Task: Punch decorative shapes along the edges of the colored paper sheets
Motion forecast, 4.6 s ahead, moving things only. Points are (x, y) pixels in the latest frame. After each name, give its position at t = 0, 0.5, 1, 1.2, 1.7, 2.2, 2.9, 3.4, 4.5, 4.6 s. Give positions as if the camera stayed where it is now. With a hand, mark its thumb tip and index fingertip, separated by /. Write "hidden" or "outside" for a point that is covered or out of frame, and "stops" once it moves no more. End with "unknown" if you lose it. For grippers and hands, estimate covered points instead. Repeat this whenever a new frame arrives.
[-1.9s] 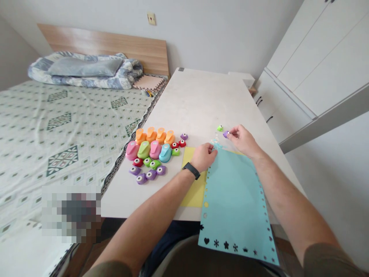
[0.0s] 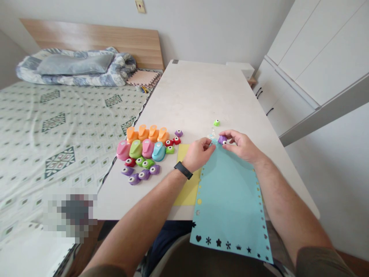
light blue paper sheet with punched edges: (229, 199) (225, 200) (224, 201) (224, 201) (221, 202) stops

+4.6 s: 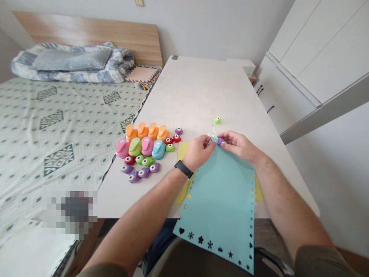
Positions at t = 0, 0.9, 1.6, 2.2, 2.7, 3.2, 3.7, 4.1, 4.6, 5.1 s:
small purple craft punch: (221, 142) (221, 143) (222, 143) (221, 146) (221, 146) (221, 145) (221, 143) (223, 140) (226, 135) (226, 135)
left hand: (216, 142)/(214, 145) (218, 143)/(215, 146) (223, 146)/(216, 148) (228, 152)/(217, 151) (227, 153)/(219, 149) (227, 153)/(217, 151) (225, 149)/(210, 153) (217, 142)/(208, 152) (217, 144)/(208, 152) (218, 147)/(213, 153)
right hand: (221, 146)/(217, 138) (219, 149)/(217, 141) (219, 150)/(218, 143) (222, 153)/(216, 145) (220, 153)/(216, 146) (221, 153)/(216, 145) (219, 151)/(216, 143) (221, 146)/(219, 139) (228, 132)/(223, 134) (229, 131)/(223, 134)

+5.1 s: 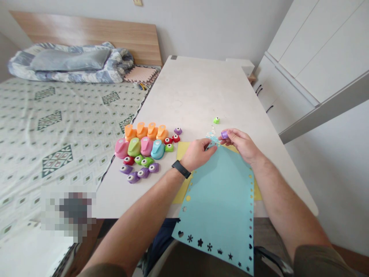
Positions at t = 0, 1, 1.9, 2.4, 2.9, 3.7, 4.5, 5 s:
small purple craft punch: (225, 135) (226, 134) (233, 130) (235, 130) (234, 131) (227, 137) (223, 143) (222, 146)
light blue paper sheet with punched edges: (220, 202) (220, 205) (222, 207) (224, 212) (226, 215) (223, 203) stops
left hand: (217, 147)/(212, 153) (216, 167)/(212, 164) (217, 173)/(215, 170) (217, 180)/(215, 177) (218, 178)/(215, 173) (215, 151)/(213, 151) (213, 150)/(210, 151) (214, 150)/(210, 152)
right hand: (228, 131)/(223, 134) (228, 131)/(223, 134) (238, 126)/(231, 129) (240, 126)/(232, 129) (239, 127)/(232, 131) (226, 142)/(222, 134) (222, 149)/(218, 140) (220, 154)/(217, 143)

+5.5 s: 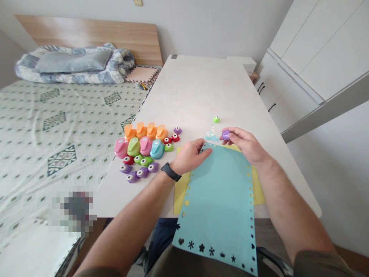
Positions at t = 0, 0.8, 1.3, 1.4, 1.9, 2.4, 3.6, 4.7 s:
small purple craft punch: (226, 135) (234, 131) (223, 135) (223, 136) (226, 132) stops
right hand: (228, 136)/(222, 133) (239, 125)/(227, 129) (222, 132)/(224, 132) (220, 133)/(224, 132) (225, 126)/(227, 131) (227, 126)/(228, 132) (224, 129)/(223, 130) (225, 132)/(225, 129)

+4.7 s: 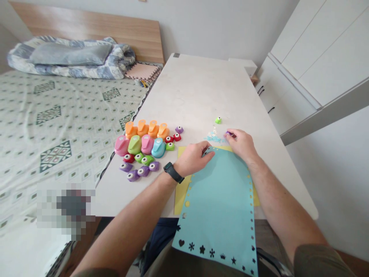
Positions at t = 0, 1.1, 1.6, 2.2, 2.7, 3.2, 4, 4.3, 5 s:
small purple craft punch: (228, 134) (216, 130) (192, 144) (163, 160) stops
small green craft punch: (218, 120) (218, 120) (218, 120) (218, 120) (218, 120) (222, 138) (221, 141) (221, 142) (219, 144)
light blue paper sheet with punched edges: (220, 204) (218, 206) (216, 209) (215, 212) (216, 206) stops
right hand: (227, 134)/(227, 130) (215, 130)/(216, 126) (159, 162)/(161, 159) (197, 119)/(201, 114) (216, 120)/(218, 119) (220, 145)/(218, 132) (219, 149)/(217, 136) (219, 150)/(217, 138) (216, 151)/(212, 140)

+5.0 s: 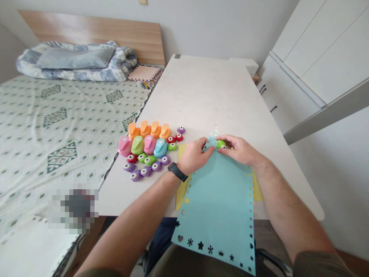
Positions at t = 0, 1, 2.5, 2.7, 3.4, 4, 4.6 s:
small green craft punch: (221, 144) (221, 144) (220, 147) (220, 147) (221, 145) (224, 138) (229, 133)
left hand: (213, 147)/(207, 152) (214, 146)/(207, 151) (224, 154)/(218, 144) (224, 154)/(218, 145) (224, 153)/(218, 143) (215, 148)/(208, 154) (214, 149)/(207, 155)
right hand: (218, 151)/(214, 140) (220, 150)/(217, 142) (220, 153)/(215, 146) (220, 153)/(215, 146) (219, 151)/(215, 145) (224, 140)/(221, 136) (233, 127)/(226, 134)

